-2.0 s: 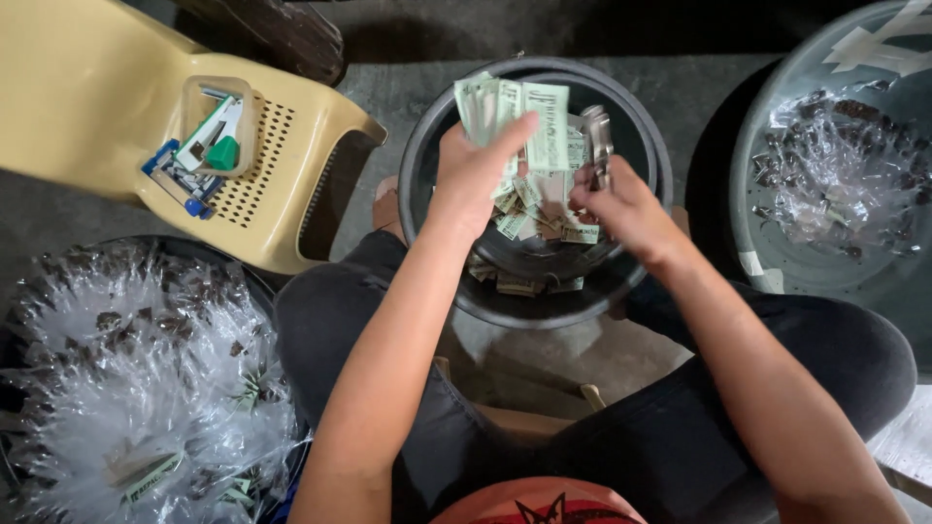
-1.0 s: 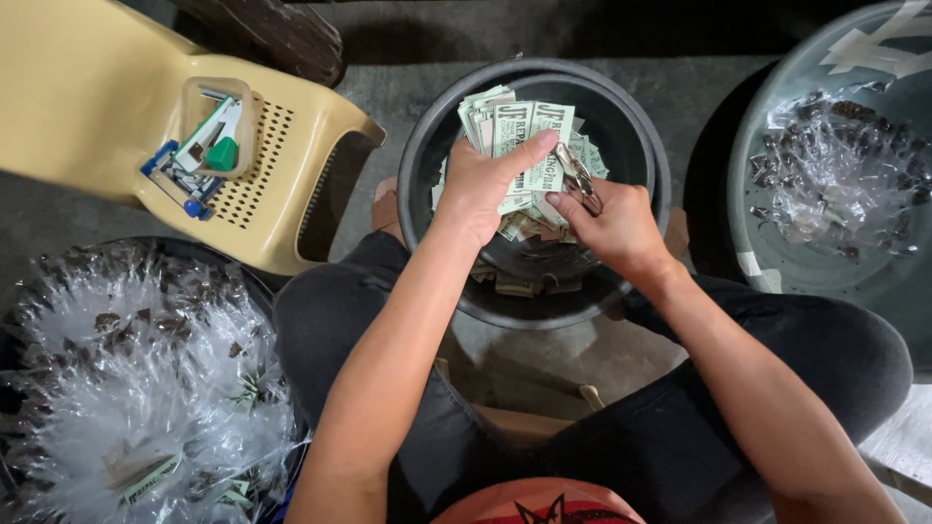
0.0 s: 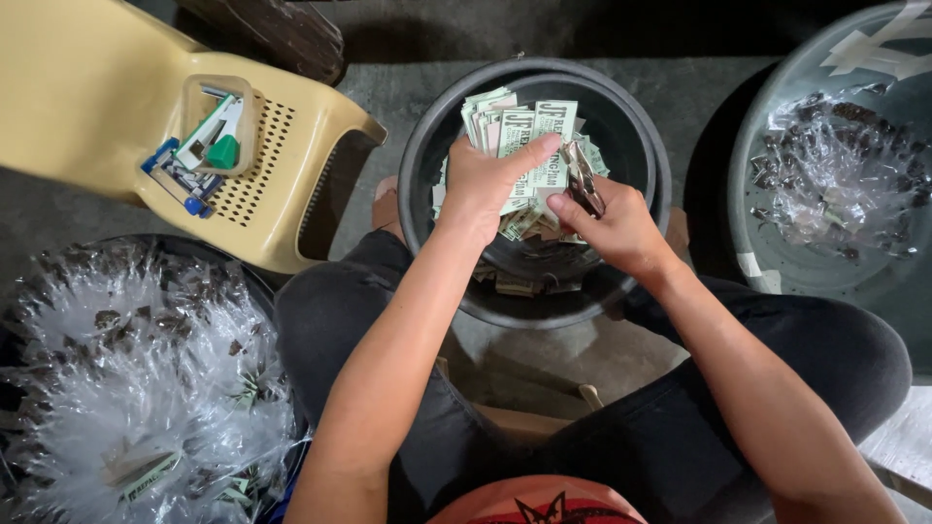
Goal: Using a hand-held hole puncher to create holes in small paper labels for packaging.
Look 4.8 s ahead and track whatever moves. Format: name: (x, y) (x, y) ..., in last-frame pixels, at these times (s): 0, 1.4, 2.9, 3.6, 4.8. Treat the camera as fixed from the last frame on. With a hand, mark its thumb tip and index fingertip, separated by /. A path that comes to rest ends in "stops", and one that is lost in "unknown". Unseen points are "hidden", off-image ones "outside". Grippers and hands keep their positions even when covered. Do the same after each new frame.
metal hole puncher: (581, 178) (591, 172) (588, 173) (603, 152) (660, 128)
single green paper label: hidden hidden hidden (559, 140) (597, 133)
left hand: (568, 147)/(531, 126) (554, 129)/(515, 127) (552, 127)/(530, 114) (568, 140)/(541, 139) (552, 135)/(546, 126)
right hand: (551, 197)/(568, 221) (559, 197)/(586, 208) (563, 192)/(582, 224) (553, 191)/(583, 165) (610, 159)/(610, 158)

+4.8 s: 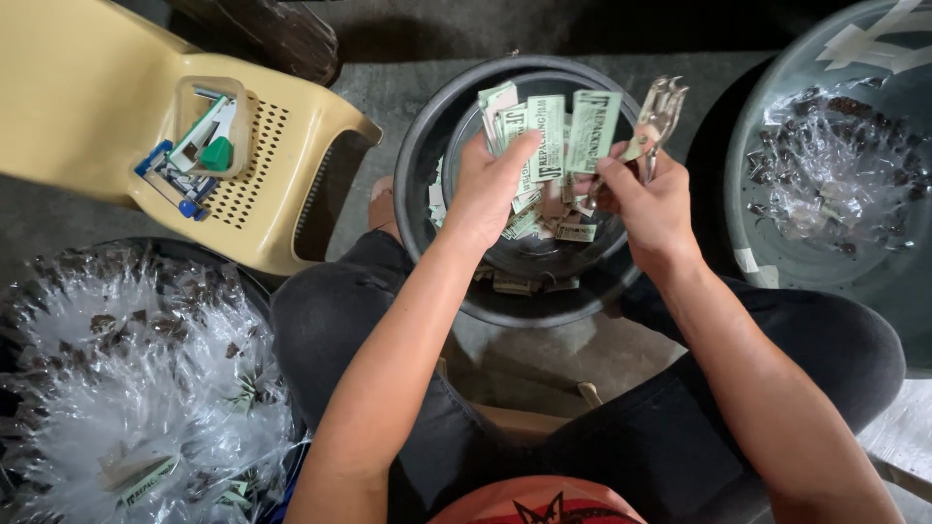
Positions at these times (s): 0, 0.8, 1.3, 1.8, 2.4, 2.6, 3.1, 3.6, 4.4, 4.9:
metal hole puncher: (655, 125) (617, 137) (588, 167) (640, 130) (583, 163) (585, 167) (579, 175) (586, 159) (575, 172) (593, 150)
stack of green paper labels: (518, 131) (517, 133) (503, 123) (538, 143) (508, 124) (508, 125) (508, 128) (505, 125) (500, 125) (510, 128)
single green paper label: (593, 131) (574, 144) (560, 129) hidden hidden hidden hidden hidden hidden hidden
left hand: (546, 133)/(541, 124) (555, 152)/(532, 131) (540, 135)/(516, 115) (573, 179)/(549, 153) (535, 126)/(515, 118) (533, 120)/(513, 111) (541, 130)/(519, 124) (529, 133)/(506, 121) (555, 133)/(520, 119) (557, 135)/(529, 131)
right hand: (606, 157)/(606, 156) (575, 170)/(578, 178) (557, 186)/(578, 222) (594, 163)/(611, 133) (557, 187)/(568, 195) (555, 189)/(568, 197) (558, 193)/(582, 214) (569, 191)/(568, 191) (551, 189)/(576, 224) (549, 191)/(576, 167)

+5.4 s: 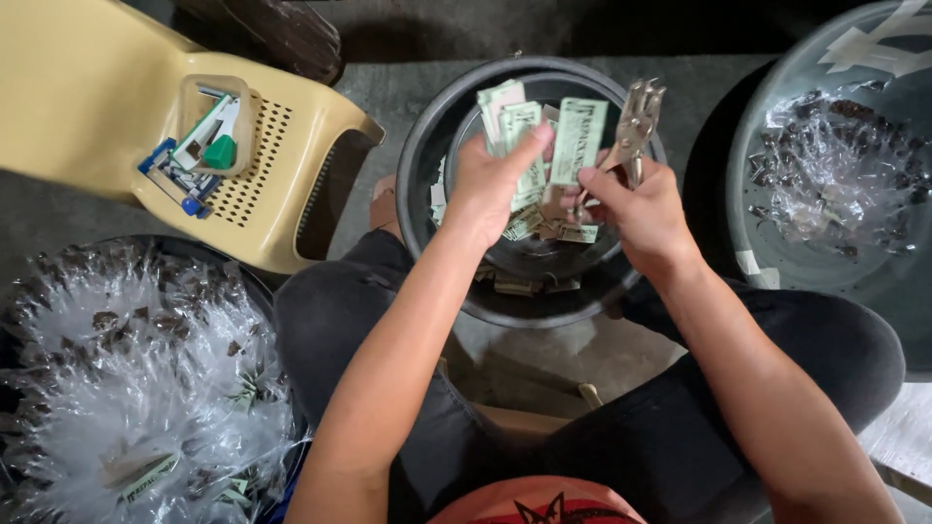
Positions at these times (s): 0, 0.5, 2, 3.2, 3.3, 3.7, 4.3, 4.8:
metal hole puncher: (635, 128) (582, 171) (581, 171) (602, 153) (597, 150) (615, 144) (582, 174) (598, 160)
single green paper label: (578, 141) (551, 129) hidden hidden hidden hidden hidden hidden
left hand: (549, 131)/(536, 130) (550, 135)/(524, 121) (551, 133)/(514, 105) (552, 137)/(503, 110) (552, 138)/(504, 112) (550, 148)/(515, 124) (560, 146)/(519, 124) (543, 135)/(518, 115)
right hand: (577, 165)/(586, 175) (553, 190)/(576, 212) (551, 192)/(569, 215) (588, 181)/(614, 163) (593, 184)/(623, 158) (592, 175)/(611, 166) (566, 196)/(588, 217) (571, 193)/(584, 199)

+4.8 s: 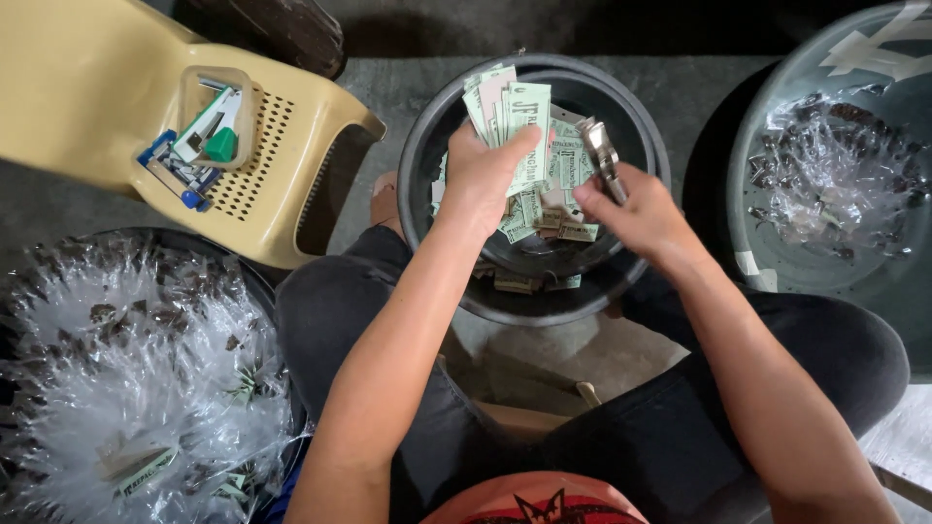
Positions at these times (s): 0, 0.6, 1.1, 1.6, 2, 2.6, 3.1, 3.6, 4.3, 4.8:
metal hole puncher: (603, 159) (595, 155) (592, 158) (587, 171) (616, 148) (578, 174) (561, 191) (573, 187) (642, 118) (588, 170)
stack of green paper labels: (510, 119) (532, 137) (509, 125) (515, 126) (508, 123) (518, 129) (538, 130) (541, 134) (546, 139) (518, 126)
left hand: (551, 132)/(525, 113) (571, 145)/(554, 140) (553, 133)/(523, 117) (570, 142)/(529, 117) (534, 120)/(515, 111) (555, 129)/(529, 116) (569, 130)/(565, 154) (592, 156)/(611, 156) (567, 150)/(553, 139) (555, 140)/(523, 113)
right hand: (575, 191)/(588, 198) (563, 178)/(580, 189) (569, 183)/(575, 188) (560, 190)/(578, 221) (582, 179)/(605, 190) (559, 191)/(583, 218) (532, 234)/(577, 134) (543, 238)/(576, 157) (593, 178)/(617, 128) (553, 195)/(566, 208)

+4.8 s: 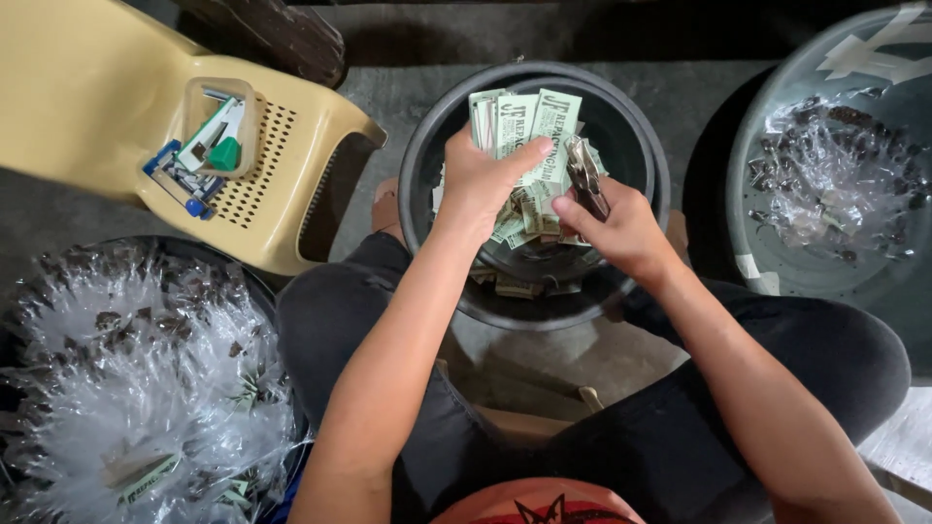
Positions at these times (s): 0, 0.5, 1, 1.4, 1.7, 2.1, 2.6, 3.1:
metal hole puncher: (585, 176) (595, 165) (583, 179) (584, 181) (609, 162) (649, 139) (597, 168) (589, 176)
stack of green paper labels: (515, 134) (515, 136) (516, 133) (520, 137) (515, 140) (555, 168) (522, 133) (519, 135)
left hand: (552, 147)/(520, 121) (552, 135)/(528, 128) (555, 144)/(521, 124) (564, 149)/(530, 130) (550, 137)/(532, 138) (585, 183)/(572, 170) (551, 141)/(527, 124) (542, 139)/(535, 125)
right hand: (551, 201)/(565, 214) (563, 195)/(578, 207) (559, 206)/(567, 206) (556, 198)/(576, 234) (587, 196)/(610, 190) (588, 169)/(610, 138) (559, 200)/(568, 197) (562, 204)/(585, 214)

